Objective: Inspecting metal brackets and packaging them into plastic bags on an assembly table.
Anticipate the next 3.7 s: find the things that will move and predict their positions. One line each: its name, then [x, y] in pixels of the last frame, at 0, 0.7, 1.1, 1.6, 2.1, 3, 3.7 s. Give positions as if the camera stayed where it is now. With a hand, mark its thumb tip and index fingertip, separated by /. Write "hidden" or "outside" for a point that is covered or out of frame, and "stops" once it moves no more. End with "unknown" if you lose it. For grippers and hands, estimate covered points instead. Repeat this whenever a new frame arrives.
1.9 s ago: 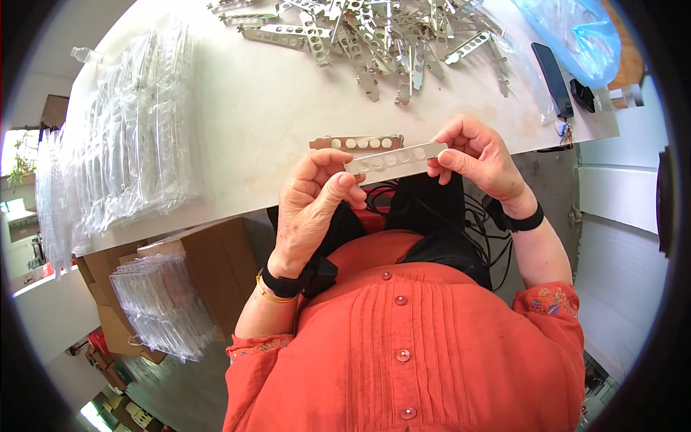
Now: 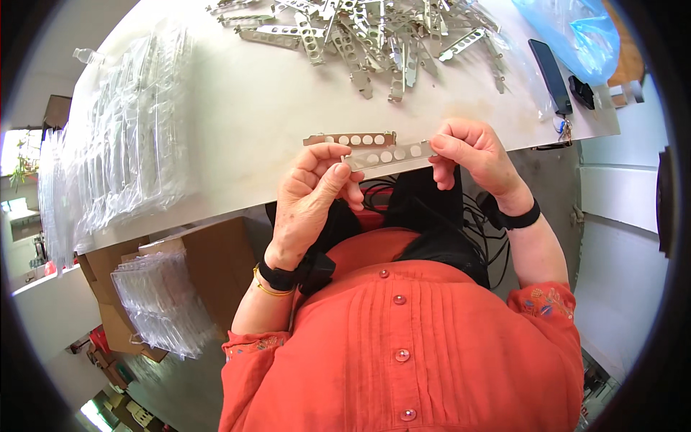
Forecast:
perforated metal bracket: [390, 156] [390, 157] [401, 157] [421, 125] [442, 91] [427, 93] [419, 101]
perforated metal bracket: [351, 139] [351, 139] [351, 139] [351, 139] [349, 139] [340, 125] [357, 134]
left hand: [342, 165]/[346, 150] [347, 170]/[349, 157] [365, 189]/[360, 179] [424, 197]/[439, 178] [385, 149]/[386, 124] [364, 133]/[340, 130] [355, 134]/[355, 138]
right hand: [436, 138]/[438, 159] [438, 135]/[437, 154] [443, 121]/[433, 132] [430, 144]/[427, 154] [443, 110]/[438, 118] [434, 115]/[427, 117] [426, 121]/[420, 126]

